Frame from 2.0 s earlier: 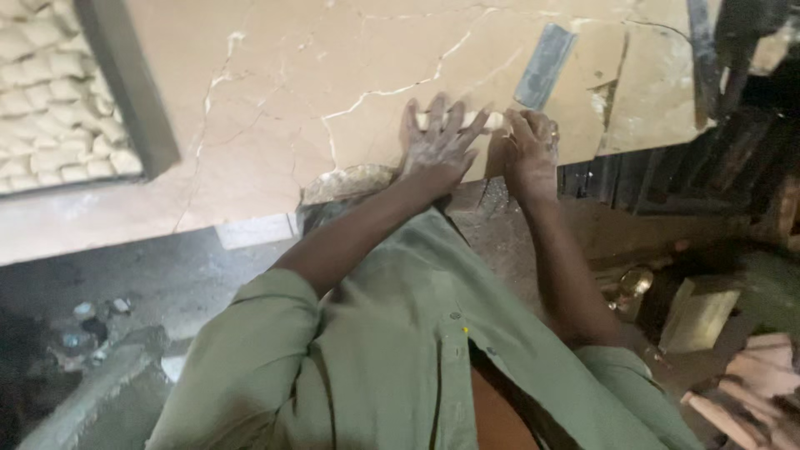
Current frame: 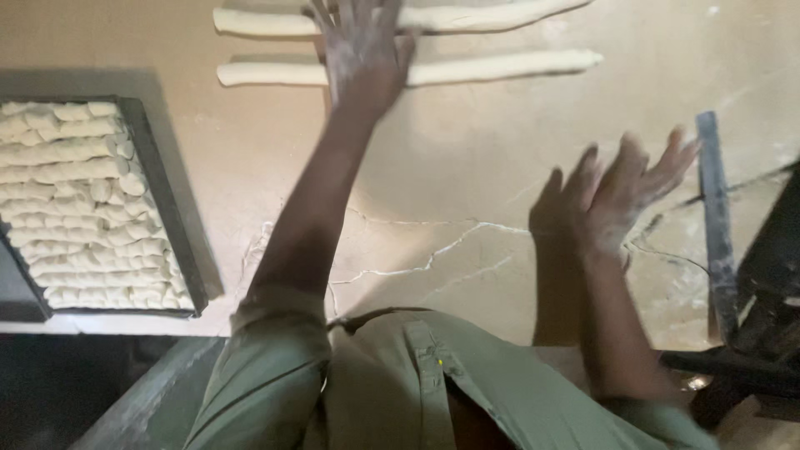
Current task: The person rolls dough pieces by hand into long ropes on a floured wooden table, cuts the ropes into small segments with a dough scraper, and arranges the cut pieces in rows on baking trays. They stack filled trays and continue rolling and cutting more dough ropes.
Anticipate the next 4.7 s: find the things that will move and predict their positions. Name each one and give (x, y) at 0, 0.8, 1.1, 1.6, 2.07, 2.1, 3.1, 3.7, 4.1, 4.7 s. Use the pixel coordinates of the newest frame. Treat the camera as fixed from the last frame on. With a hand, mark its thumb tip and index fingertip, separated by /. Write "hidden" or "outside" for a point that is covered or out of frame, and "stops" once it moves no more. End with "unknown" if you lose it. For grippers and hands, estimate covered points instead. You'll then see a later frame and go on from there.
metal dough scraper: (597, 221) (597, 221) (597, 221) (597, 221) (597, 221) (597, 221) (597, 221) (597, 221) (597, 221) (325, 287)
long dough rope: (408, 70) (406, 278) (403, 214) (403, 291) (408, 233) (411, 244) (406, 278) (398, 244) (408, 272) (388, 274)
left hand: (420, 30)/outside (395, 314)/(409, 298) (385, 189)/(382, 146) (369, 319)/(372, 284) (320, 221)/(307, 183) (320, 235)/(308, 199) (317, 292)/(290, 282) (359, 220)/(316, 194) (393, 302)/(382, 272) (243, 260)/(244, 249)
right hand: (607, 155)/(624, 140) (433, 302)/(445, 269) (418, 156)/(440, 107) (392, 324)/(391, 290) (462, 210)/(491, 179) (467, 227)/(490, 196) (504, 302)/(536, 273) (510, 245)/(530, 207) (571, 225)/(633, 209) (329, 298)/(313, 276)

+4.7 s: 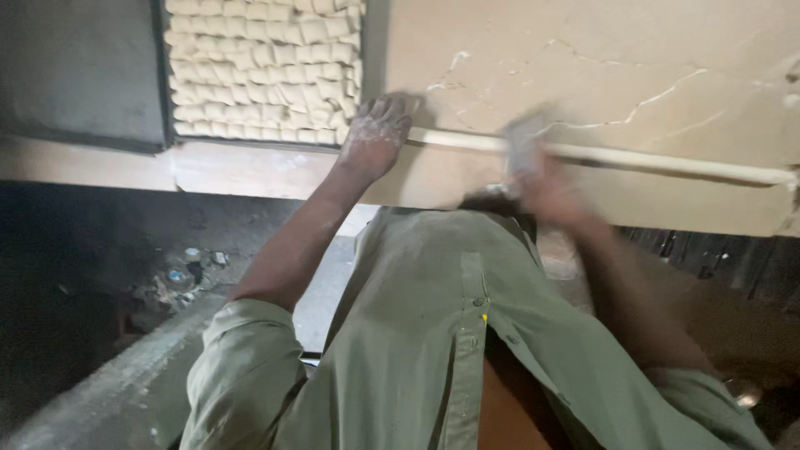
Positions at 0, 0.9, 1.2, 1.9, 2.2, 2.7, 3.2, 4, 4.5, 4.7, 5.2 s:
metal dough scraper: (525, 144) (473, 132) (512, 131) (563, 143) (603, 153) (635, 161) (665, 169) (717, 173) (773, 181) (783, 163) outside
long dough rope: (575, 153) (581, 154) (590, 155) (599, 158) (583, 157) (589, 157) (586, 156) (588, 155) (605, 158) (587, 157) (580, 159)
left hand: (402, 133)/(404, 123) (447, 148)/(451, 122) (467, 148)/(477, 122) (524, 162)/(532, 135) (542, 165)/(549, 133) (583, 170)/(585, 141) (632, 176)/(632, 140) (700, 183)/(696, 157) (740, 195)/(754, 156) (721, 192)/(731, 169) (798, 158)/outside
right hand: (510, 168)/(513, 130) (477, 163)/(490, 121) (506, 163)/(526, 126) (555, 172)/(591, 128) (588, 168)/(609, 136) (625, 182)/(652, 151) (667, 187)/(688, 165) (713, 203)/(736, 176) (754, 207)/outside (763, 181)/outside outside

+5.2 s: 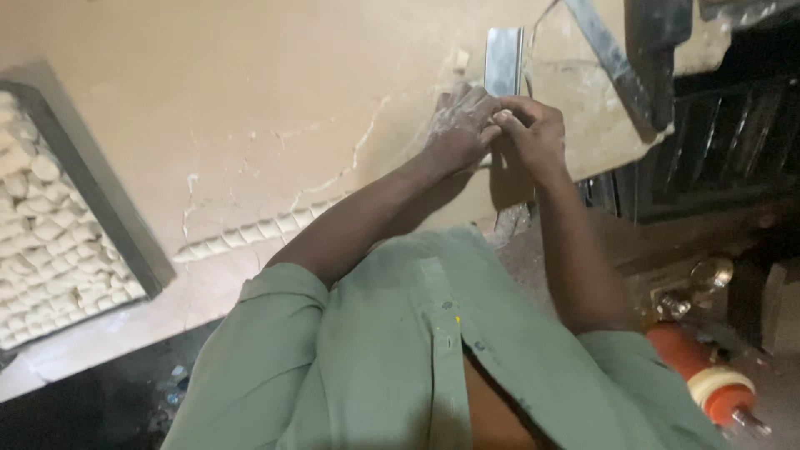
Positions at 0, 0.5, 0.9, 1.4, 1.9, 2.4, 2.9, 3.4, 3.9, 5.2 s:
long dough rope: (335, 209) (335, 209) (335, 209) (335, 209) (334, 206) (373, 195) (373, 195) (416, 182) (205, 228) outside
small dough scrap: (459, 59) (452, 38) (407, 63) (355, 92) (307, 119) (307, 119) (307, 119) (307, 119) (307, 119) hidden
left hand: (500, 130)/(499, 111) (455, 48)/(455, 31) (411, 38)/(407, 1) (187, 192)/(179, 183) (256, 233)/(247, 205) (110, 316)/(74, 289) (90, 304)/(55, 282) (403, 208)/(398, 172) (213, 247)/(199, 225) (67, 229)/(52, 204)
right hand: (502, 114)/(500, 102) (461, 42)/(460, 28) (425, 21)/outside (400, 51)/outside (287, 227)/(281, 196) (155, 306)/(115, 289) (180, 301)/(158, 268) (441, 174)/(446, 147) (240, 227)/(226, 212) unknown

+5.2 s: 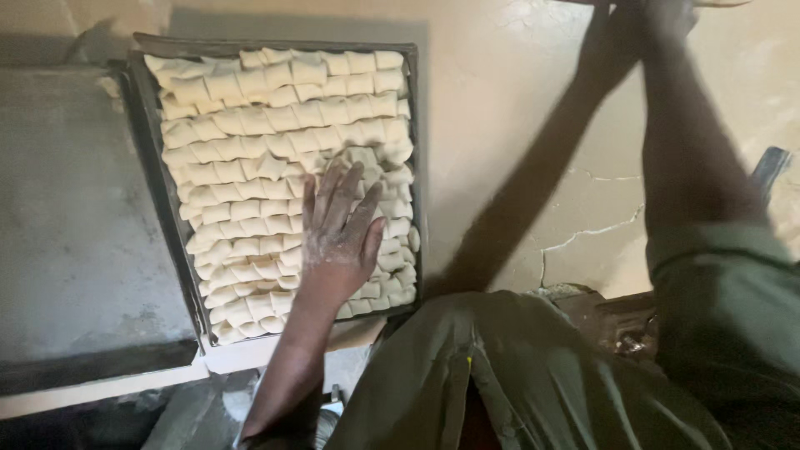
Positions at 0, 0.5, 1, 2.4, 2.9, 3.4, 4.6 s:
metal dough scraper: (769, 171) (769, 171) outside outside outside outside (571, 270)
long dough rope: hidden (657, 101) hidden (597, 201) (598, 253) (589, 181) (584, 235)
left hand: (386, 216)/(384, 184) (630, 112)/(661, 43) unknown

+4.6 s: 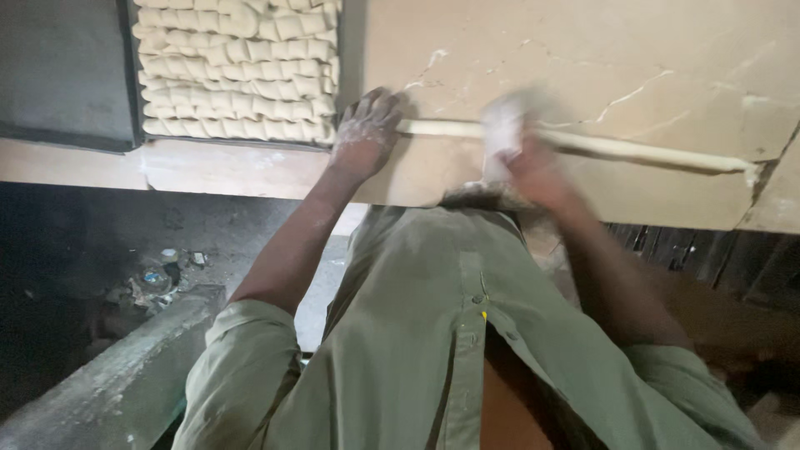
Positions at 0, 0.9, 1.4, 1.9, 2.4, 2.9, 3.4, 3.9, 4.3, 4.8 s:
metal dough scraper: (502, 135) (463, 119) (507, 125) (561, 131) (556, 139) (597, 144) (639, 153) (674, 160) (714, 167) (740, 150)
long dough rope: (550, 140) (560, 141) (576, 142) (579, 146) (573, 146) (563, 145) (555, 141) (549, 141) stops
left hand: (403, 136)/(405, 111) (433, 140)/(439, 110) (469, 142)/(477, 110) (500, 145)/(503, 108) (532, 152)/(533, 123) (565, 160)/(568, 128) (605, 166)/(610, 136) (645, 170)/(645, 144) (668, 175)/(667, 151) (704, 180)/(702, 157)
right hand: (507, 142)/(512, 110) (466, 147)/(483, 109) (503, 153)/(528, 109) (549, 157)/(574, 119) (559, 161)/(585, 124) (594, 168)/(616, 137) (628, 169)/(646, 151) (660, 178)/(685, 157) (681, 191)/(708, 165) (716, 170)/(756, 140)

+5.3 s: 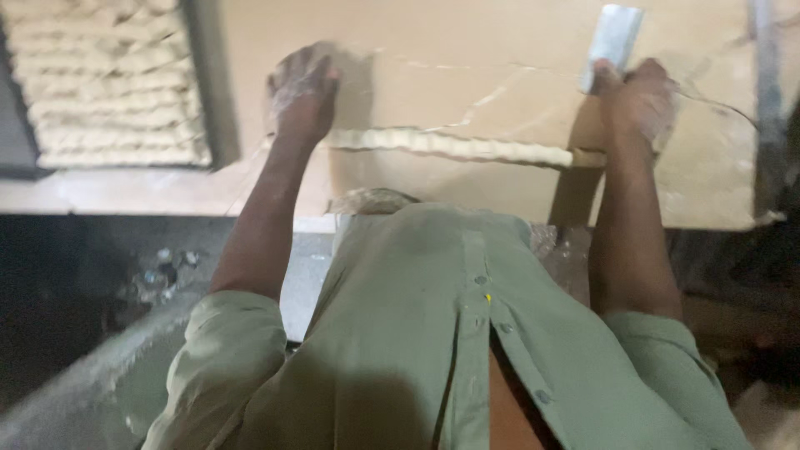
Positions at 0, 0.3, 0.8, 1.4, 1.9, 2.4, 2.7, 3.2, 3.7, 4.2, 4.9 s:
long dough rope: (438, 145) (447, 143) (535, 159) (535, 159) (535, 159) (492, 141) (327, 76) outside hidden hidden hidden
left hand: (343, 77)/(332, 55) (333, 150)/(322, 108) (266, 57)/(262, 15) (134, 7)/outside (344, 121)/(346, 68) (467, 160)/(474, 122) (312, 96)/(307, 60) (113, 37)/outside (185, 40)/outside (355, 208)/(360, 176) (272, 247)/(266, 233)
right hand: (597, 69)/(629, 78) (411, 147)/(420, 112) (294, 61)/(297, 34) outside (371, 151)/(369, 133) (488, 156)/(506, 128) (339, 91)/(340, 65) (193, 71)/(187, 13) (326, 115)/(330, 74) (608, 156)/(650, 147) (258, 230)/(257, 215)

